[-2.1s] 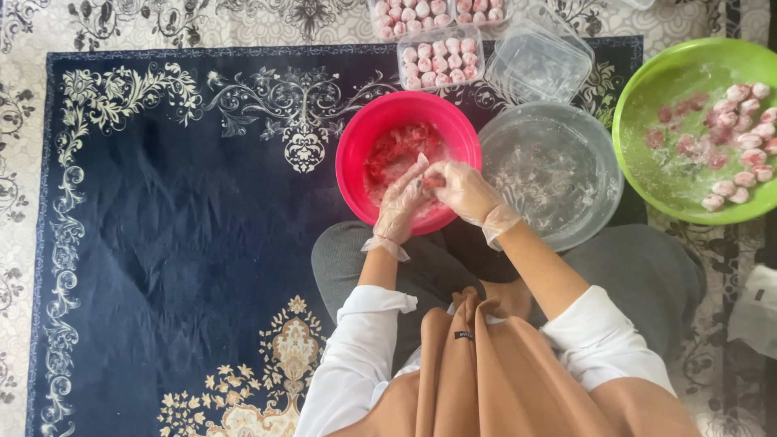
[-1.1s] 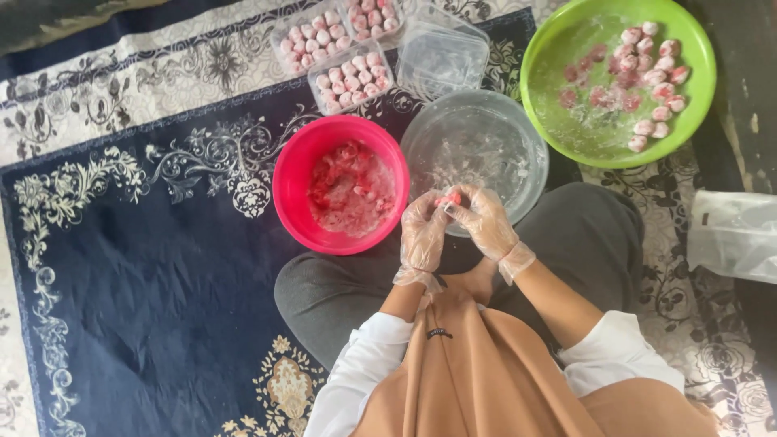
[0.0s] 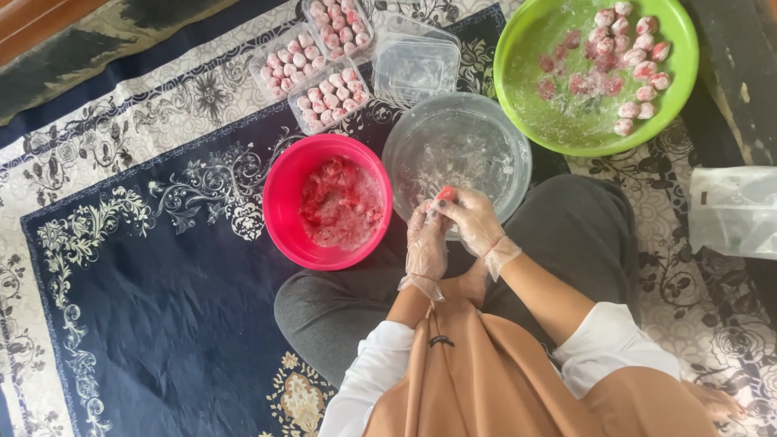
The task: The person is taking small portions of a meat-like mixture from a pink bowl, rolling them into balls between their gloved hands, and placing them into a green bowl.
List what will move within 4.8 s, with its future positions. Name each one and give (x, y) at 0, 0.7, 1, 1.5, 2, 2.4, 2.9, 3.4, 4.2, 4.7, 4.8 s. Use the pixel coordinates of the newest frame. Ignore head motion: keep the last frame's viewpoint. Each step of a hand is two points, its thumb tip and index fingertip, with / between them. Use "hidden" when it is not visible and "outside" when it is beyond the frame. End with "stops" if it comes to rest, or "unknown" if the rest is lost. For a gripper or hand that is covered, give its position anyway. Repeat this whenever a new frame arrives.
pink meat ball: (446, 194) (440, 193) (446, 207) (438, 198) (451, 208) (431, 201) (428, 199) (444, 208) (433, 205) stops
left hand: (440, 204)/(443, 201) (439, 201)/(442, 209) (447, 210)/(456, 220) (440, 215)/(445, 220) (451, 220)/(456, 223) (421, 198)/(436, 191) (437, 205)/(429, 190) (445, 213)/(446, 208) (414, 196)/(422, 187) (433, 205)/(426, 193) (439, 206)/(429, 195)
right hand: (431, 201)/(435, 203) (428, 202)/(430, 199) (441, 194)/(443, 199) (422, 208)/(425, 199) (446, 183)/(444, 195) (434, 207)/(430, 205) (435, 205)/(437, 195) (436, 197)/(438, 194) (428, 214)/(423, 208) stops

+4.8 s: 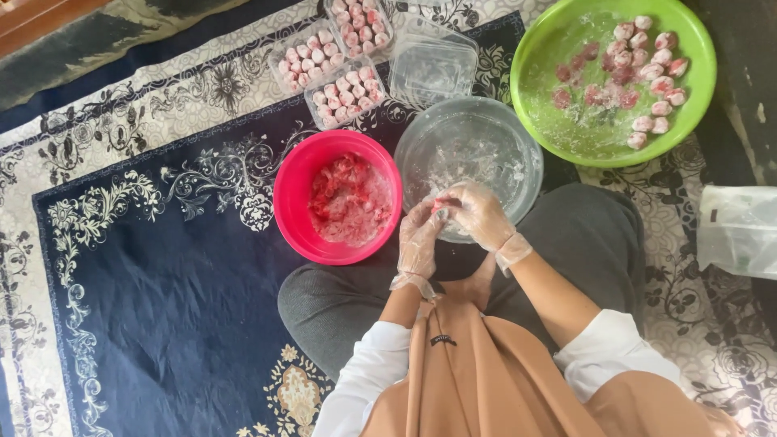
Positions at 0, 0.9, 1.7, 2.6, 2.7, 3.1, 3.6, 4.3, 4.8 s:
pink meat ball: (441, 204) (446, 200) (436, 199) (423, 226) (423, 233) (419, 237) (419, 237) (423, 233) hidden
left hand: (450, 205)/(440, 195) (450, 202)/(448, 200) (436, 200)/(447, 201) (374, 202)/(407, 179) (375, 198)/(413, 176) (378, 200)/(422, 186) (372, 204)/(415, 186) (385, 197)/(422, 186) (386, 196)/(419, 184)
right hand: (439, 207)/(439, 195) (434, 207)/(438, 201) (447, 201)/(438, 186) (423, 235)/(423, 222) (424, 238)/(424, 229) (414, 245)/(414, 227) (422, 243)/(418, 238) (407, 237)/(409, 225) (420, 238)/(415, 237)

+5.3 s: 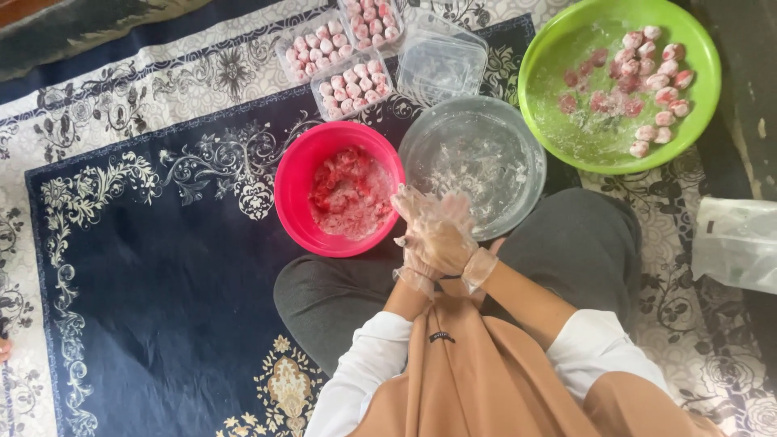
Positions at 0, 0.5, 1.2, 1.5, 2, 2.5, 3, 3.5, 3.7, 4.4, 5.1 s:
left hand: (399, 218)/(406, 195) (377, 207)/(432, 182) (438, 204)/(464, 196) (401, 209)/(432, 181) (400, 236)/(411, 194) (400, 196)/(431, 176) (408, 228)/(422, 176) (417, 191)/(447, 174) (404, 185)/(437, 170) (402, 235)/(416, 186) (391, 243)/(401, 194)
right hand: (410, 223)/(419, 201) (411, 230)/(419, 188) (424, 199)/(443, 154) (416, 222)/(428, 177) (410, 216)/(423, 169) (438, 201)/(450, 162) (412, 216)/(433, 168) (425, 205)/(445, 163) (416, 225)/(434, 178) (427, 200)/(448, 160) (403, 233)/(418, 186)

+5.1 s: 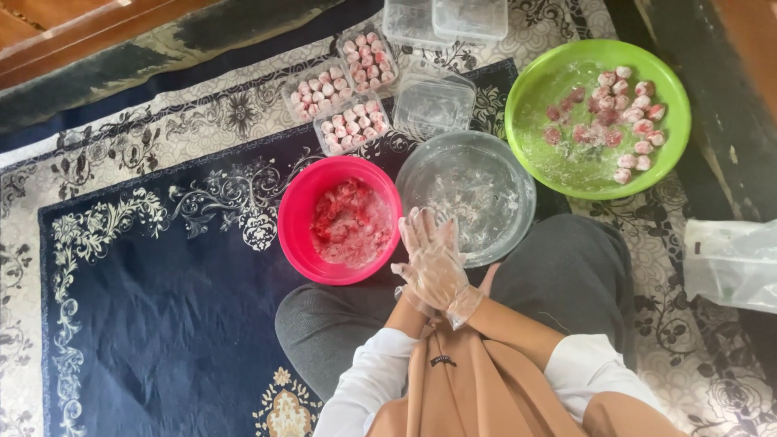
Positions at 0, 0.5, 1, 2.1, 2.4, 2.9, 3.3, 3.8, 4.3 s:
left hand: (392, 265)/(400, 218) (396, 249)/(409, 206) (454, 216)/(452, 186) (380, 236)/(377, 210) (324, 234)/(344, 210) stops
right hand: (403, 256)/(417, 211) (426, 228)/(441, 196) (418, 225)/(438, 186) (451, 235)/(455, 236) (453, 236)/(457, 232) (426, 241)/(420, 228) (454, 252)/(460, 247) (445, 246)/(456, 246) (463, 244)/(467, 243)

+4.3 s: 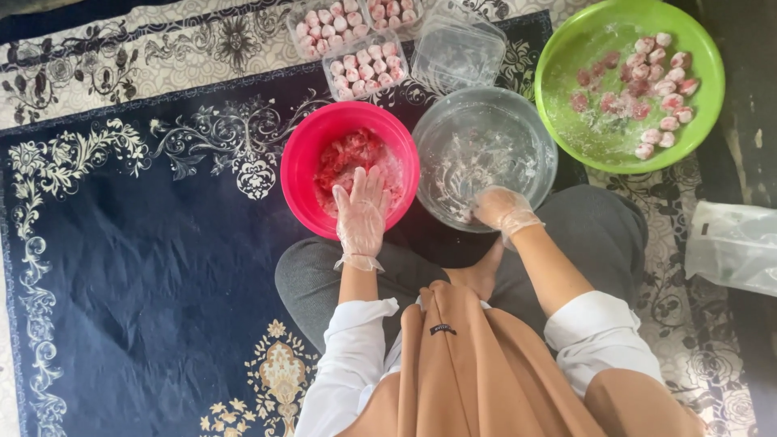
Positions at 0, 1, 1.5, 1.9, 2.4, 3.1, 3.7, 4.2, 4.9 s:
pink meat ball: (475, 209) (523, 148) (577, 131) (614, 120) (653, 108) (640, 112) stops
left hand: (332, 188)/(360, 166) (336, 183)/(365, 162) (344, 166)/(377, 148) (354, 157)/(384, 143) (348, 161)/(379, 146) (320, 166)/(310, 148) (306, 172)/(296, 156) (304, 171)/(294, 157) (318, 166)/(313, 151)
right hand: (474, 210)/(477, 209) (514, 151)/(506, 141) (647, 118)/(643, 111) (650, 112)/(651, 109) (666, 117)/(655, 110) (385, 164)/(380, 160) (338, 180)/(338, 177) (337, 172)/(338, 161) (361, 149)/(362, 134)

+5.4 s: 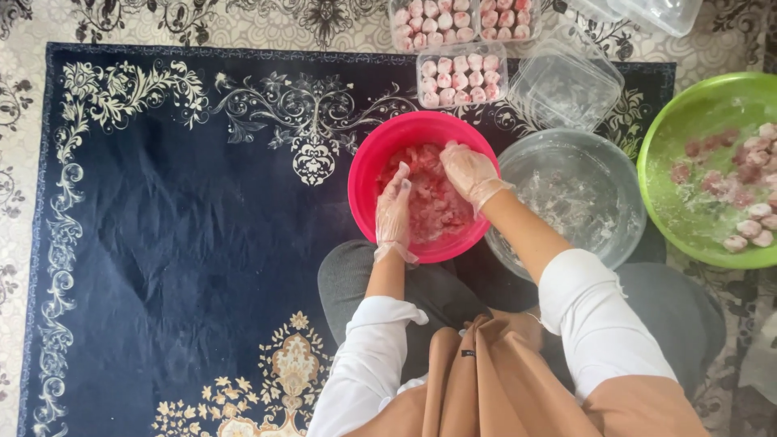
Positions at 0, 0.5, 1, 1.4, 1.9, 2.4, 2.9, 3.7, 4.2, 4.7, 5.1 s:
left hand: (408, 182)/(406, 167) (417, 183)/(412, 169) (414, 186)/(409, 172) (411, 184)/(407, 172) (413, 184)/(411, 171) (413, 183)/(412, 171) (421, 176)/(416, 148) (419, 160)/(422, 152) (420, 157)/(426, 148) (427, 160)/(425, 149) (424, 163)/(425, 151)
right hand: (451, 155)/(452, 149) (442, 176)/(437, 171) (433, 180)/(448, 148) (436, 167)/(444, 147) (430, 175)/(438, 149) (429, 156)/(438, 155) (438, 162)/(434, 156) (450, 162)/(436, 160) (450, 188)/(442, 189) (427, 174)/(444, 163) (451, 174)/(445, 177)

